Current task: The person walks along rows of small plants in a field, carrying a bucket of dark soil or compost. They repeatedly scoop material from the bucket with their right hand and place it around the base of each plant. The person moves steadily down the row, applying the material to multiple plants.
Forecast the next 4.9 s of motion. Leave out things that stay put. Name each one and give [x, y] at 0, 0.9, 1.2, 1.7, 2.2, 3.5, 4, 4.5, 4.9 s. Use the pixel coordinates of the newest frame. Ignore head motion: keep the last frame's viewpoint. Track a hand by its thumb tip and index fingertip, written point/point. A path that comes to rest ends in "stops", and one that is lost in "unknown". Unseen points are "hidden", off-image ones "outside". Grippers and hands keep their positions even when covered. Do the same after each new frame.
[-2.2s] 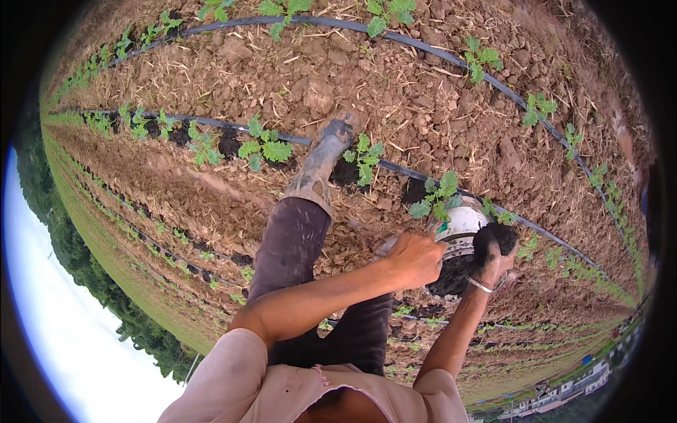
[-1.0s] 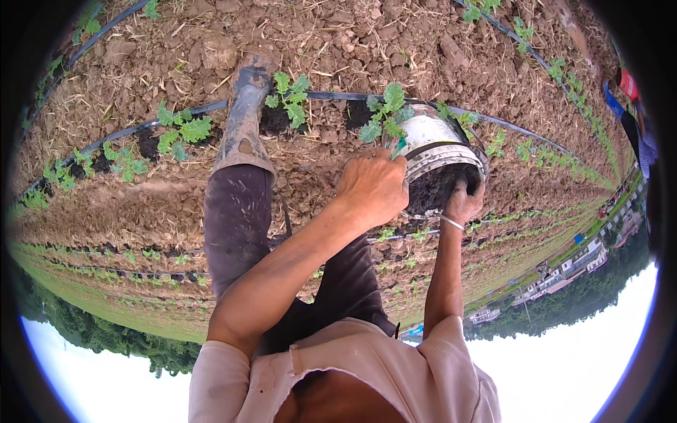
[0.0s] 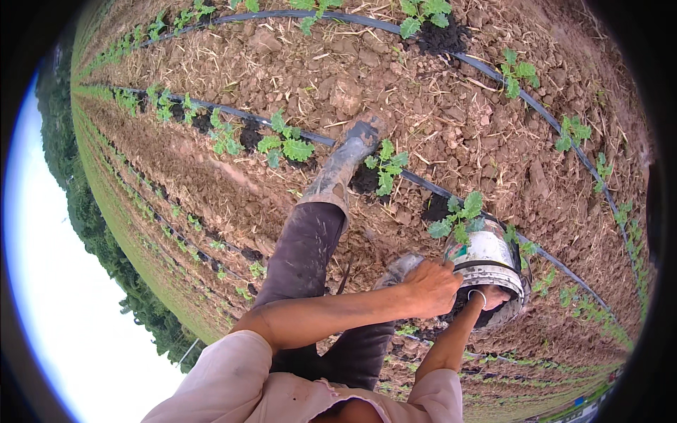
left hand: [445, 295]/[449, 281] [449, 280]/[450, 269] [459, 257]/[460, 244] [442, 273]/[442, 266] [434, 280]/[436, 269] [442, 283]/[442, 276] [460, 266]/[464, 251] [440, 283]/[438, 277] [426, 294]/[426, 284]
right hand: [495, 273]/[502, 293] [452, 77]/[460, 67] outside [454, 90]/[457, 86] [478, 311]/[493, 316] [512, 237]/[520, 227] outside [400, 63]/[394, 59] [515, 294]/[518, 294]

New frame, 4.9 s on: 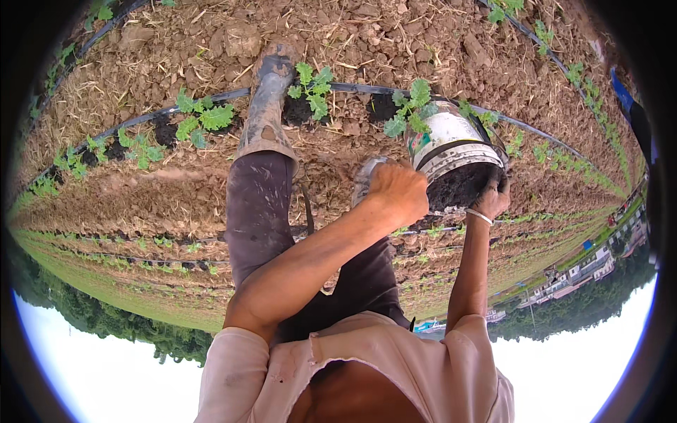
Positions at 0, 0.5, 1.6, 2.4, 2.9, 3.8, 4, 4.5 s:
left hand: [413, 198]/[407, 187] [413, 197]/[408, 185] [417, 182]/[414, 166] [413, 174]/[409, 158] [412, 180]/[408, 167] [415, 172]/[413, 156] [414, 180]/[410, 165] [418, 183]/[416, 168]
right hand: [496, 167]/[498, 166] [426, 186]/[454, 171] [482, 153]/[482, 141] outside outside [468, 171]/[485, 173] [453, 158]/[478, 162] [438, 144]/[458, 149]

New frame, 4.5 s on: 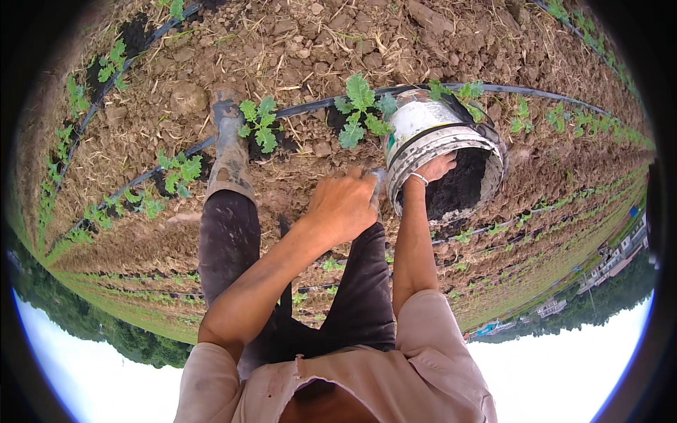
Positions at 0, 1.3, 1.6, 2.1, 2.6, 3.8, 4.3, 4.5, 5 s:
white plastic bucket of compost: [444, 157] [444, 157] [444, 157] [444, 157] [481, 198] [473, 187] [471, 186] [473, 186] [478, 184]
left hand: [369, 198]/[367, 180] [347, 193]/[347, 176] [347, 186]/[348, 168] [363, 181]/[365, 163] [444, 150]/[444, 125] [453, 130]/[454, 116] stops
right hand: [424, 141]/[448, 141] outside [424, 63]/[423, 57] [475, 187]/[488, 182] [457, 152]/[480, 149] [406, 146]/[423, 139] [520, 208]/[522, 197] [525, 167]/[525, 162] [485, 117]/[484, 110]

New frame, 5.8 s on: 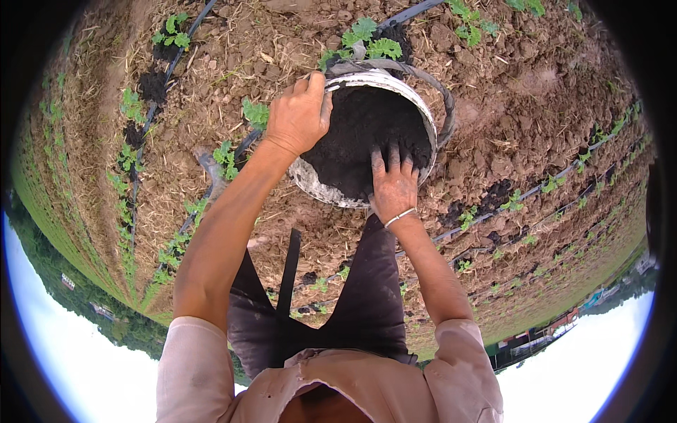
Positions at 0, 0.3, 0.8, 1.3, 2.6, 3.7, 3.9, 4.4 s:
left hand: [325, 93]/[316, 86] [326, 93]/[315, 86] [327, 93]/[316, 85] [332, 94]/[324, 81] [329, 95]/[318, 82] [326, 95]/[317, 85] [321, 94]/[311, 84] [333, 117]/[324, 87]
right hand: [377, 187]/[378, 147] [367, 157]/[365, 124] [354, 166]/[358, 132] [486, 92]/[496, 88] [379, 187]/[377, 149] [420, 180]/[411, 148] [451, 160]/[435, 126] outside

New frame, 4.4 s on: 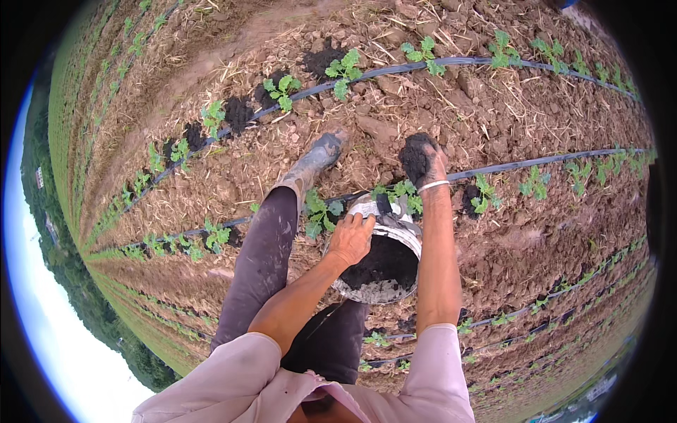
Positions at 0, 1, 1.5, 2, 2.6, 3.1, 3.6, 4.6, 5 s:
right hand: [420, 143]/[419, 134] [441, 192]/[441, 189] [375, 248]/[396, 231] [362, 226]/[376, 221] [357, 225]/[372, 221] [377, 242]/[384, 229] [386, 233]/[383, 226] [500, 69]/[496, 68] [452, 180]/[450, 176]

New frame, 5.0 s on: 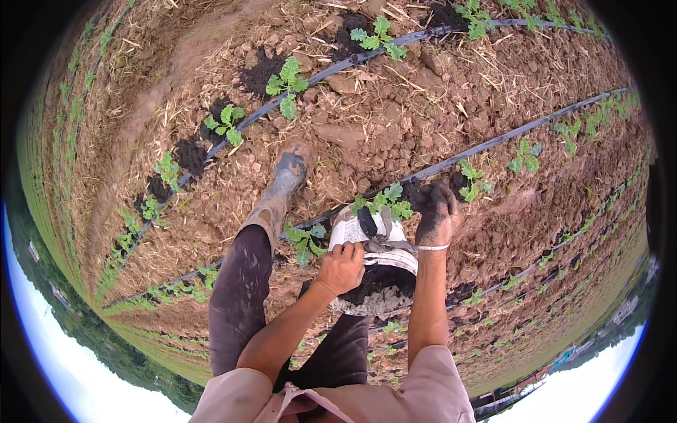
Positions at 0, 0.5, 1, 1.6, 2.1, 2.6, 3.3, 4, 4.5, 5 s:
white plastic bucket of compost: [372, 263] [383, 271] [380, 272] [380, 272] [375, 270] [380, 272] [373, 273] [392, 305] [397, 319] [392, 314]
left hand: [361, 267]/[358, 247] [359, 260]/[358, 241] [354, 255]/[355, 238] [350, 253]/[351, 236] [348, 253]/[349, 235] [350, 254]/[352, 237] [345, 248]/[348, 232] [382, 322]/[389, 302] [382, 324]/[389, 319] [381, 314]/[385, 314]
right hand: [437, 190]/[435, 184] [388, 285]/[412, 273] [369, 258]/[390, 239] [359, 257]/[379, 243] [422, 302]/[421, 278] [504, 199]/[503, 197] [420, 266]/[414, 261] [392, 315]/[397, 305] [422, 327]/[426, 317] [443, 345]/[450, 336]

